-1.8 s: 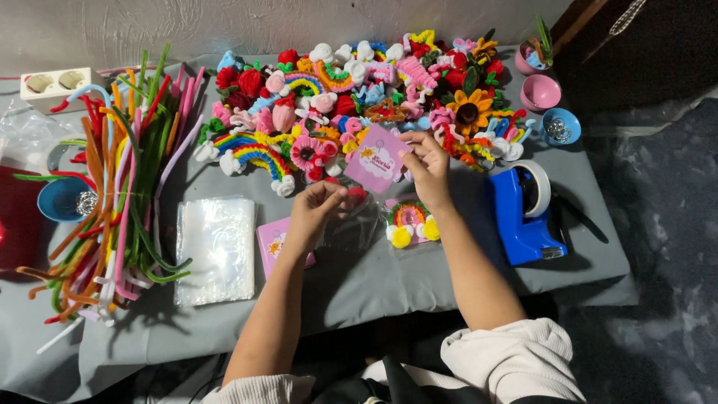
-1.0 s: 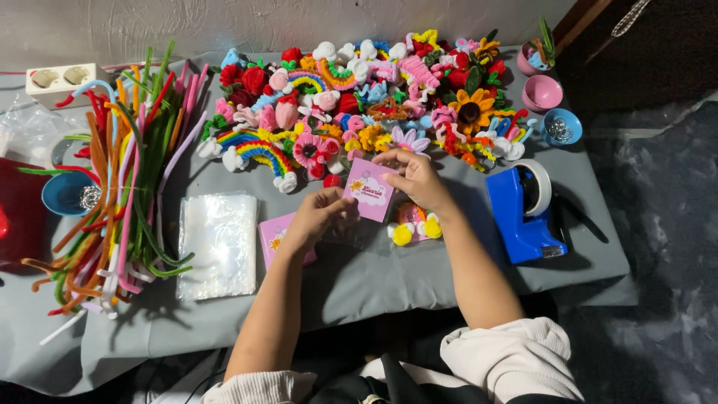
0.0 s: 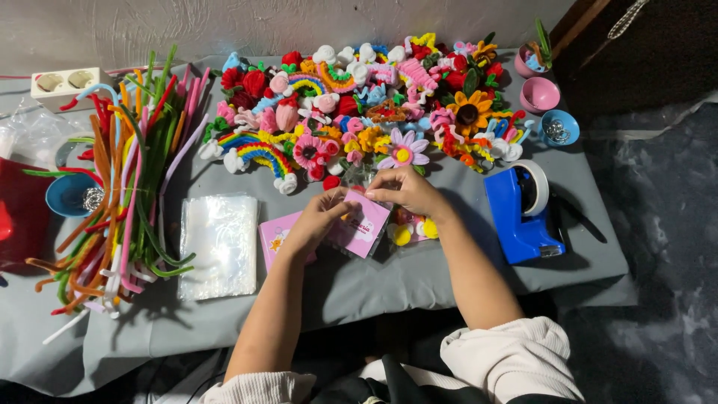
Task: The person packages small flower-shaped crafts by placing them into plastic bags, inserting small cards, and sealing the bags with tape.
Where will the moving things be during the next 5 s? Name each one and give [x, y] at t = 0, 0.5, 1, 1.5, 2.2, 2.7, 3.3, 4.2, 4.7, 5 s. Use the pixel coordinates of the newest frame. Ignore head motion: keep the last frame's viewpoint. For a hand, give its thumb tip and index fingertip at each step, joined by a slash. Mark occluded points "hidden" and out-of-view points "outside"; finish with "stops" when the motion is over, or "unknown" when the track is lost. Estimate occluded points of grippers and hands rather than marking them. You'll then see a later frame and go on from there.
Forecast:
pink logo card: [359, 224] [336, 181] [310, 167] [311, 176] [312, 163] stops
clear plastic bag: [361, 213] [338, 173] [309, 163] [310, 173] [313, 166] stops
lilac pipe-cleaner flower: [403, 153] [403, 153] [403, 153] [397, 148] [379, 147] [369, 167] [367, 171] [357, 171] [352, 173] [373, 180]
bagged rainbow craft: [413, 228] [413, 228] [413, 228] [413, 228] [413, 228] [413, 228] [413, 228] [413, 228] [433, 205] [447, 189]
left hand: [360, 207]/[360, 205] [324, 162]/[326, 170] [293, 157]/[294, 145] [297, 162]/[300, 151] [320, 156]/[315, 138] [359, 178]/[356, 166] [346, 170]/[343, 155] [333, 165]/[330, 164] [325, 161]/[327, 162] [348, 174]/[349, 171]
right hand: [367, 197]/[366, 195] [423, 133]/[419, 130] [429, 135]/[432, 127] [408, 153]/[422, 131] [395, 149]/[401, 134] [367, 180]/[370, 163] [373, 163]/[375, 169] [377, 191]/[379, 180] [418, 205]/[413, 185] [370, 184]/[368, 169]

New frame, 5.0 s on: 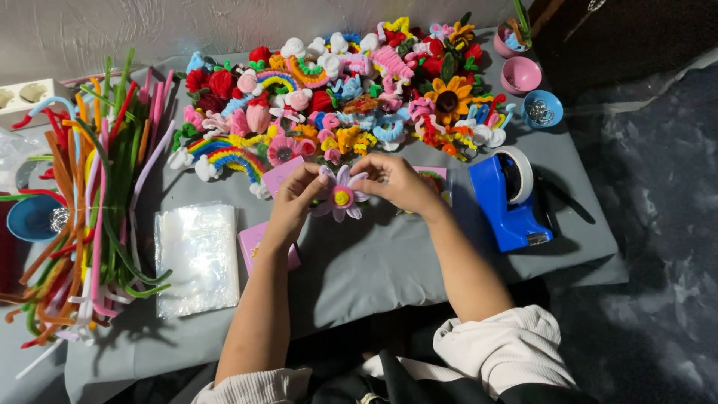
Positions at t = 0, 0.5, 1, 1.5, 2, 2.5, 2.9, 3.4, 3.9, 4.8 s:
lilac pipe-cleaner flower: [342, 195] [342, 168] [338, 169] [325, 167] [329, 171] [347, 185] [354, 175] [355, 172] [354, 180] [332, 176]
left hand: [327, 178]/[328, 175] [316, 170]/[320, 172] [326, 175]/[326, 171] [325, 171]/[320, 166] [327, 177]/[325, 167] [342, 191]/[341, 184] [345, 200]/[342, 195] [343, 193]/[337, 182] [340, 192]/[338, 190] [310, 168]/[310, 174]
right hand: [351, 186]/[348, 171] [361, 157]/[358, 162] [358, 160]/[360, 165] [346, 172]/[349, 173] [357, 167]/[351, 162] [355, 159]/[355, 161] [366, 148]/[366, 151] [366, 145]/[368, 151] [362, 152]/[364, 160] [346, 177]/[352, 182]

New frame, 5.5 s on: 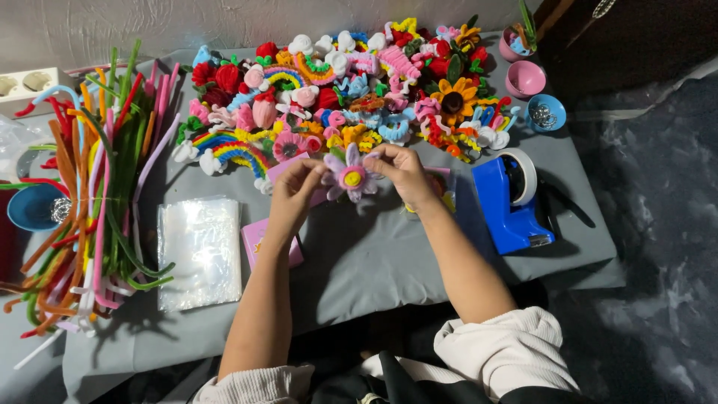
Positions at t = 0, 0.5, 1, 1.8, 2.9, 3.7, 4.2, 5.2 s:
pink logo card: [294, 177] [294, 177] [326, 184] [345, 178] [356, 210] stops
clear plastic bag: [293, 175] [293, 175] [323, 180] [342, 180] [360, 198] stops
lilac pipe-cleaner flower: [351, 177] [375, 148] [368, 149] [350, 152] [401, 123] [391, 135] [380, 152] [382, 162]
left hand: [327, 166]/[330, 166] [259, 170]/[244, 164] [281, 159]/[282, 161] [327, 168]/[330, 174] [350, 205]/[339, 211] [350, 201]/[339, 212] stops
right hand: [361, 160]/[363, 158] [391, 133]/[393, 138] [387, 148]/[374, 145] [357, 161]/[358, 168] [416, 128]/[426, 122] [407, 134]/[417, 124] [393, 148]/[398, 135] [393, 154]/[406, 133]

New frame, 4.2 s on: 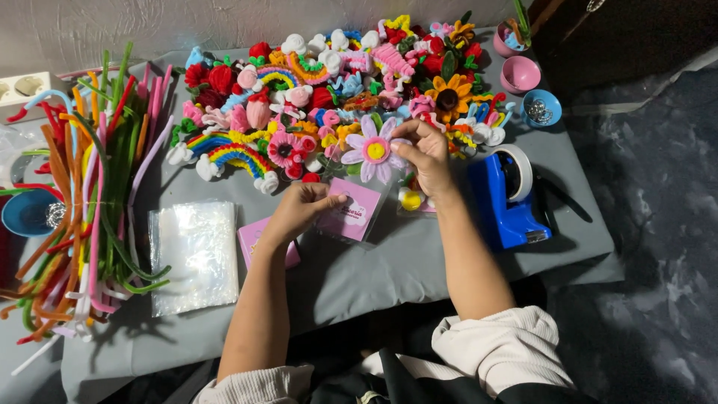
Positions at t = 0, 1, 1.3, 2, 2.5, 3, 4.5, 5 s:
pink logo card: [350, 209] [344, 209] [343, 208] [345, 214] [347, 215] [328, 181] [328, 183] [322, 181]
clear plastic bag: [356, 200] [352, 197] [351, 198] [353, 202] [356, 203] [346, 176] [351, 177] [342, 173]
lilac pipe-cleaner flower: [376, 150] [378, 160] [367, 162] [382, 166] [373, 173] [373, 157] [340, 177] [332, 171]
left hand: [344, 201]/[335, 212] [342, 197]/[332, 210] [342, 196]/[333, 209] [340, 203]/[331, 214] [344, 206]/[335, 216] [315, 179]/[317, 159] [336, 168]/[331, 150] [327, 161]/[322, 143]
right hand: [389, 146]/[393, 133] [390, 152]/[402, 131] [378, 157]/[376, 140] [386, 149]/[391, 133] [378, 153]/[384, 138] [386, 137]/[393, 133] [386, 140]/[372, 137] [391, 140]/[376, 149]

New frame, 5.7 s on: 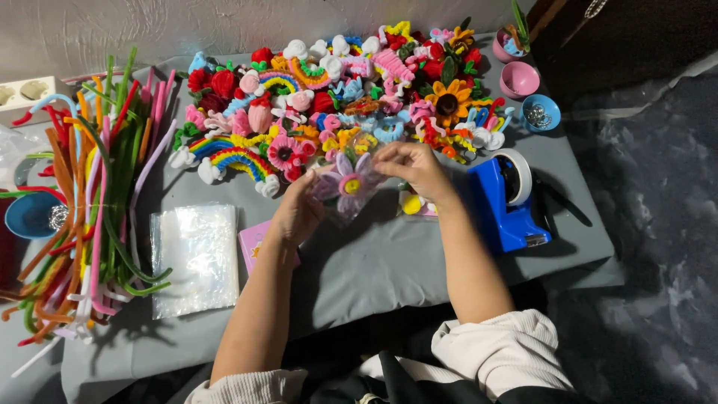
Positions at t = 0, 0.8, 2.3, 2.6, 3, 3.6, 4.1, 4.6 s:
pink logo card: [340, 191] [353, 200] [346, 196] [347, 195] [350, 201] [351, 237] [358, 262] [351, 260]
clear plastic bag: [348, 183] [355, 195] [346, 191] [347, 190] [350, 196] [351, 233] [358, 260] [352, 260]
lilac pipe-cleaner flower: [349, 185] [355, 196] [347, 193] [348, 193] [350, 193] [351, 228] [355, 260] hidden
left hand: [315, 168]/[331, 164] [324, 174]/[336, 173] [315, 176]/[320, 169] [317, 179]/[322, 172] [322, 175]/[326, 173] [322, 210]/[325, 214] [381, 265]/[352, 231] [328, 245]/[334, 233]
right hand: [374, 169]/[378, 165] [370, 161]/[371, 158] [370, 162]/[364, 157] [372, 161]/[366, 160] [372, 158]/[367, 155] [376, 199]/[374, 204] [360, 236]/[363, 245] [375, 226]/[385, 202]

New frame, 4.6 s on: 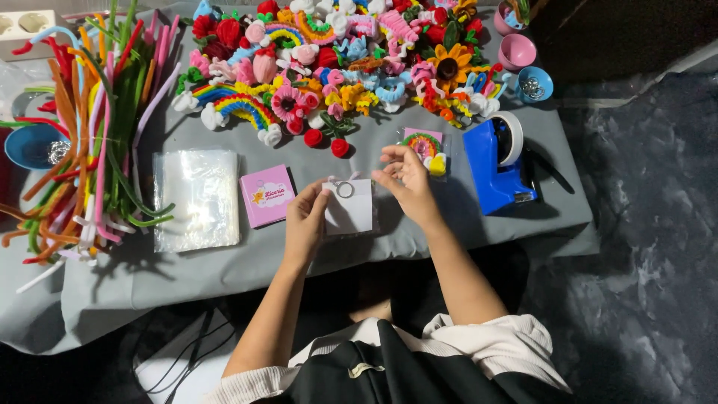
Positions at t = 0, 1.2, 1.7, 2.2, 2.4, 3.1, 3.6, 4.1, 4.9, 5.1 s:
pink logo card: [349, 206] [355, 203] [355, 202] [354, 204] [355, 203] [353, 204] [349, 210] [350, 210] [379, 201] [368, 215]
clear plastic bag: [350, 206] [356, 203] [356, 202] [356, 204] [356, 203] [354, 204] [350, 207] [350, 208] [377, 197] [370, 209]
left hand: [328, 189]/[334, 180] [328, 196]/[327, 197] [328, 195]/[327, 195] [328, 195]/[325, 196] [328, 196]/[326, 196] [326, 195]/[325, 195] [328, 195]/[327, 195] [327, 197]/[326, 197] [322, 199]/[309, 180] [325, 207]/[326, 190]
right hand: [374, 173]/[384, 152] [535, 180]/[539, 174] [527, 188]/[526, 182] [531, 202]/[529, 203] [531, 204]/[530, 205] [385, 201]/[385, 200] [353, 188]/[355, 189] [353, 188]/[367, 187] [381, 209]/[381, 203] [365, 222]/[361, 217]

